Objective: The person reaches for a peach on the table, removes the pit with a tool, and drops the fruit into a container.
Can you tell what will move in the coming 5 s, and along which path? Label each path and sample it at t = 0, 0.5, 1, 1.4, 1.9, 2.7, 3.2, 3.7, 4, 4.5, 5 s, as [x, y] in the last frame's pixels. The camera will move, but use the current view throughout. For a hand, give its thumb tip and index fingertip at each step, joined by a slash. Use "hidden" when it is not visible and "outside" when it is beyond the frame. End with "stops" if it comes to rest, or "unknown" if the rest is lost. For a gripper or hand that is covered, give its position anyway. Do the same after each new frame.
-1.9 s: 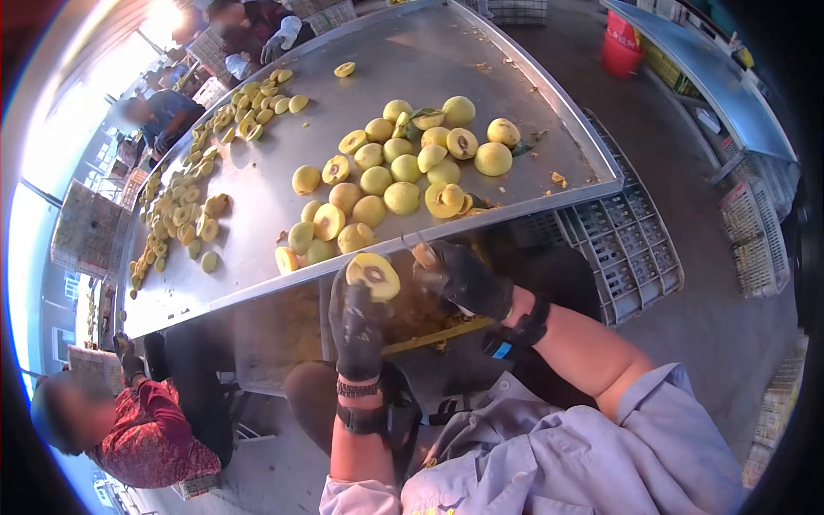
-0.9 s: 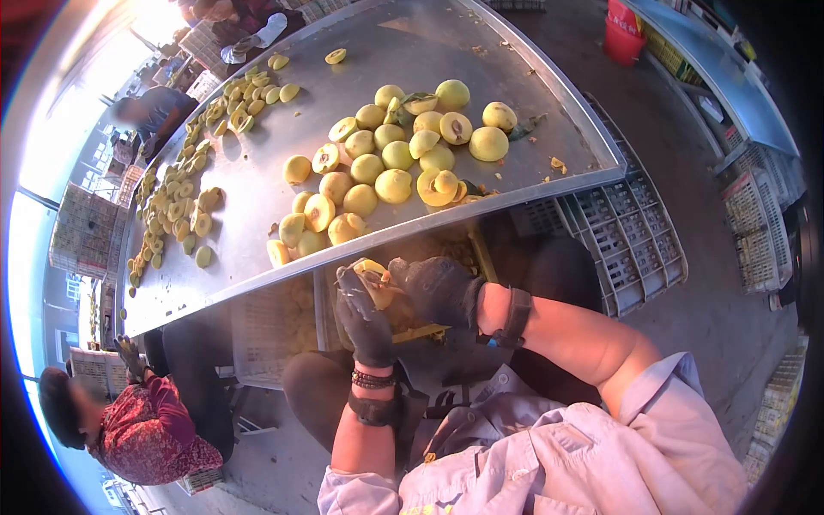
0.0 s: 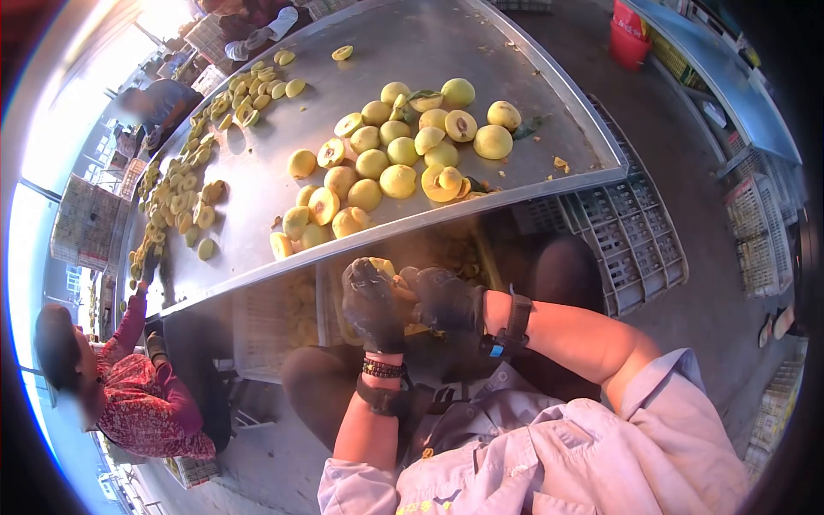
wooden-handled pitting tool: [404, 290] [406, 291] [407, 302] [402, 300] [417, 307] [372, 173] [354, 245] [406, 267] [400, 246] [406, 259] [407, 226]
yellow peach half: [377, 276] [386, 275] [393, 282] [388, 282] hidden hidden hidden hidden hidden hidden hidden
yellow peach half: [399, 182] [399, 182] [399, 182] [399, 182] [399, 182] [369, 164] [347, 234] [373, 260] [365, 254] [365, 254] [387, 249]
left hand: [367, 267]/[360, 260] [368, 263]/[371, 259] [385, 279]/[374, 265] [366, 275]/[371, 269] [299, 282]/[301, 263] [303, 264]/[329, 252] [368, 274]/[345, 240] [347, 259]/[364, 236] [379, 267]/[341, 236] [370, 269]/[336, 244] [409, 269]/[386, 227]
right hand: [412, 309]/[406, 284] [411, 311]/[408, 290] [405, 320]/[407, 318] [400, 322]/[403, 322] [424, 313]/[414, 306] [376, 187]/[380, 176] [358, 275]/[349, 220] [385, 264]/[392, 253] [401, 266]/[405, 246] [399, 276]/[406, 256] [394, 241]/[396, 240]

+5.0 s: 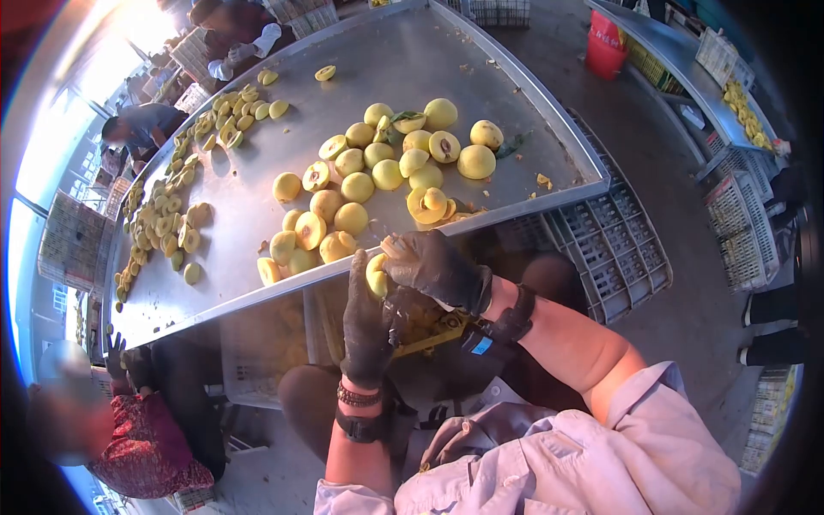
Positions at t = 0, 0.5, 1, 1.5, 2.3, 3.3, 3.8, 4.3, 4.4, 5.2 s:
wooden-handled pitting tool: [397, 251] [388, 279] [388, 284] [390, 302] [398, 298] [318, 244] [335, 237] [348, 222] [349, 207] [350, 271]
yellow peach half: [379, 274] [362, 278] [366, 280] [366, 294] [357, 302] [230, 333] hidden hidden hidden hidden
split yellow peach: [339, 247] [339, 247] [339, 247] [339, 247] [339, 247] [339, 247] [345, 241] [348, 229] [344, 214] [350, 292]
left hand: [400, 293]/[377, 253] [367, 288]/[353, 259] [356, 282]/[361, 261] [349, 291]/[338, 275] [344, 293]/[339, 282] [218, 348]/[242, 325] [256, 313]/[281, 298] [278, 296]/[307, 285] [282, 292]/[310, 281] [336, 297]/[331, 278]
right hand: [385, 266]/[386, 265] [393, 292]/[389, 271] [395, 296]/[390, 278] [397, 322]/[394, 301] [395, 318]/[405, 321] [330, 245]/[321, 237] [353, 247]/[331, 234] [347, 239]/[343, 227] [333, 218]/[345, 216] [327, 268]/[344, 283]

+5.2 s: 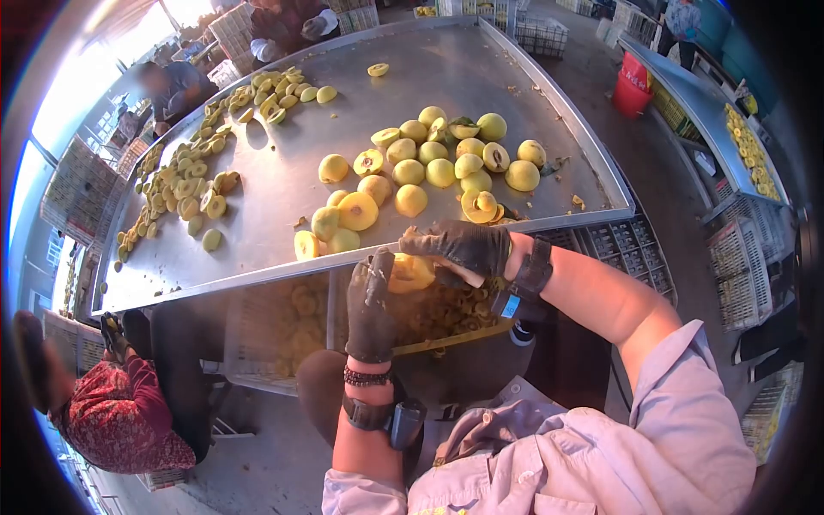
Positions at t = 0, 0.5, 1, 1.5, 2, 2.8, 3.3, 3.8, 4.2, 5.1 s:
wooden-handled pitting tool: [425, 247] [446, 263] [454, 263] [437, 279] [435, 289] [446, 294] [442, 291] [440, 307] [444, 314] [460, 284]
split yellow peach: [409, 272] [409, 276] [414, 253] [403, 271] [410, 275] [423, 278] [421, 273] [422, 282] [423, 285] [401, 292]
left hand: [401, 273]/[393, 255] [381, 263]/[390, 253] [414, 266]/[412, 246] [382, 266]/[397, 260] [396, 269]/[389, 257] [413, 269]/[408, 263] [407, 271]/[396, 256] [414, 276]/[400, 262] [411, 276]/[406, 266] [388, 281]/[392, 269]
right hand: [404, 240]/[414, 259] [437, 278]/[440, 264] [439, 267]/[437, 260] [435, 290]/[440, 268] [441, 307]/[439, 284] [444, 319]/[450, 315] [447, 309]/[453, 292] [437, 322]/[443, 311] [441, 332]/[444, 330] [460, 294]/[457, 292]

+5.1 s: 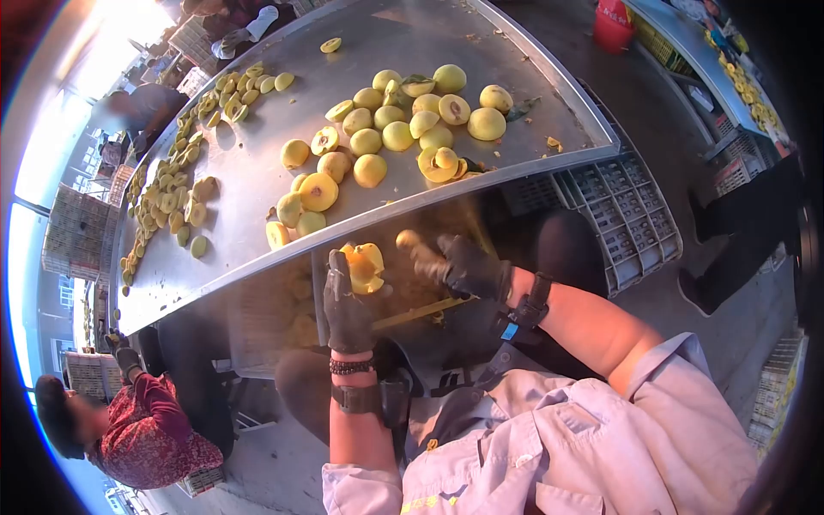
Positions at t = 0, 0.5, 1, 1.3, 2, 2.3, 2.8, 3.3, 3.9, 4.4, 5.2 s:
wooden-handled pitting tool: [421, 251] [419, 241] [413, 251] [433, 239] [436, 300] [428, 301] [372, 171] [344, 180] [395, 238] [401, 256] [400, 256]
split yellow peach: [363, 268] [364, 268] [382, 258] [376, 263] [334, 270] [279, 292] hidden hidden hidden hidden hidden
yellow peach half: [369, 170] [369, 170] [369, 170] [369, 170] [369, 170] [369, 170] [368, 171] [357, 182] [376, 235] stops
left hand: [340, 261]/[349, 246] [355, 261]/[357, 243] [388, 261]/[380, 239] [378, 260]/[371, 242] [302, 274]/[334, 249] [254, 304]/[285, 264] [287, 266]/[317, 248] [300, 254]/[331, 239] [338, 250]/[349, 222] [350, 248]/[352, 223] [356, 244]/[361, 230]
right hand: [419, 262]/[421, 260] [413, 254]/[416, 229] [425, 265]/[414, 244] [438, 256]/[430, 242] [449, 312]/[446, 303] [437, 315]/[425, 299] [373, 185]/[375, 165] [336, 194]/[343, 182] [393, 257]/[394, 235] [402, 281]/[405, 254] [398, 280]/[397, 262]

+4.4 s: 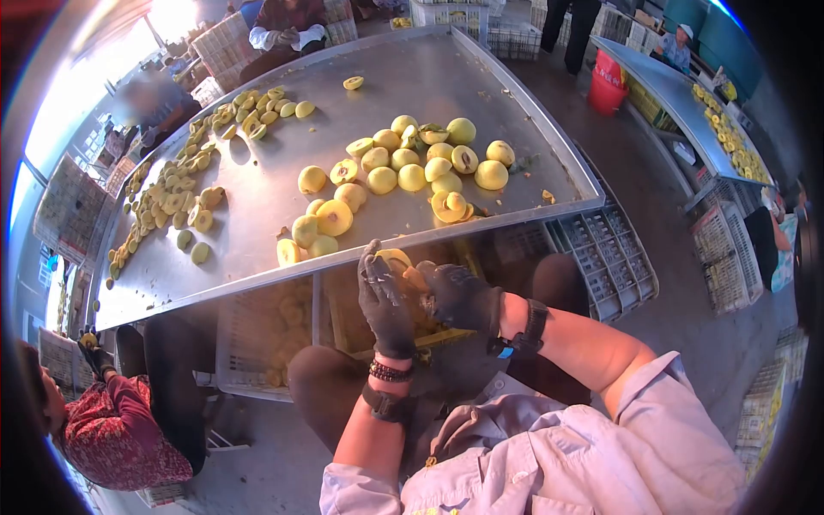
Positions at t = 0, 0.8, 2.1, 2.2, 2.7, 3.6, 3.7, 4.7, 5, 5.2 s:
wooden-handled pitting tool: [417, 279] [418, 279] [326, 206] [318, 209] [375, 211] [384, 270] [390, 277] [409, 295] [409, 295] [330, 233]
yellow peach half: [333, 218] [333, 218] [330, 221] [325, 223] [353, 212] [360, 261] [364, 269] [384, 278] [242, 323] hidden
left hand: [377, 265]/[378, 245] [383, 262]/[385, 252] [309, 276]/[339, 269] [302, 275]/[332, 268] [305, 280]/[326, 265] [370, 278]/[333, 257] [363, 281]/[336, 258] [385, 277]/[365, 262] [246, 316]/[264, 299] [300, 287]/[324, 278]
right hand: [417, 302]/[421, 279] [415, 300]/[414, 284] [338, 211]/[327, 197] [333, 216]/[322, 204] [349, 203]/[357, 207] [391, 291]/[392, 267] [397, 300]/[395, 275] [410, 307]/[414, 323] [416, 308]/[406, 289] [335, 249]/[318, 230]

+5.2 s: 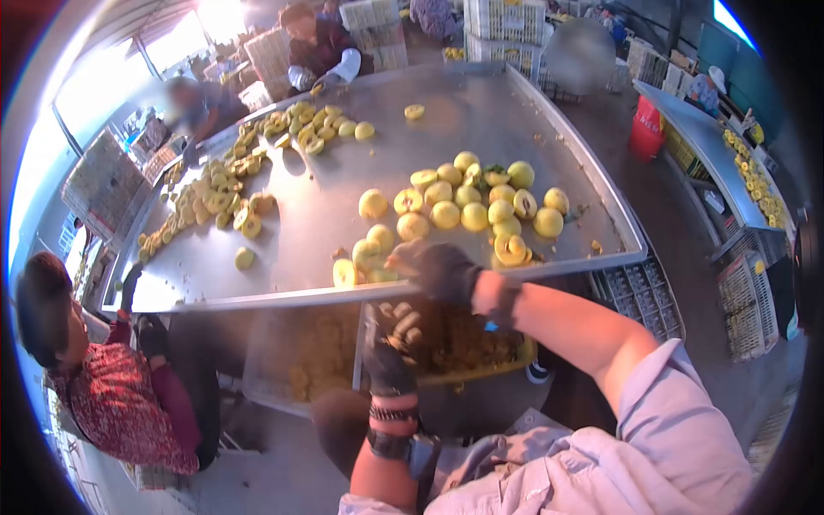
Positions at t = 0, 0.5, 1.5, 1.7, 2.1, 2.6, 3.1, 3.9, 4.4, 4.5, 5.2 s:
wooden-handled pitting tool: [402, 263] [372, 260] [491, 304] [483, 307] [481, 309] [481, 305] [474, 320] [483, 316] [479, 330] [481, 332] [487, 340]
greenish-yellow peach half: [384, 273] [376, 272] [466, 292] [465, 293] [463, 296] [464, 292] [465, 300] [461, 295] [455, 304] [459, 307] [478, 322]
left hand: [366, 312]/[389, 306] [358, 309]/[382, 303] [457, 295]/[455, 274] [460, 296]/[458, 278] [452, 296]/[453, 280] [465, 299]/[451, 274] [475, 296]/[458, 279] [457, 294]/[454, 284] [446, 304]/[447, 297] [448, 303]/[451, 299] [458, 305]/[467, 315]
right hand: [406, 280]/[389, 259] [378, 272]/[375, 263] [491, 324]/[495, 303] [485, 327]/[485, 306] [485, 335]/[480, 304] [477, 324]/[480, 302] [471, 340]/[468, 319] [483, 337]/[484, 316] [470, 354]/[469, 350] [475, 355]/[475, 353] [481, 355]/[483, 360]

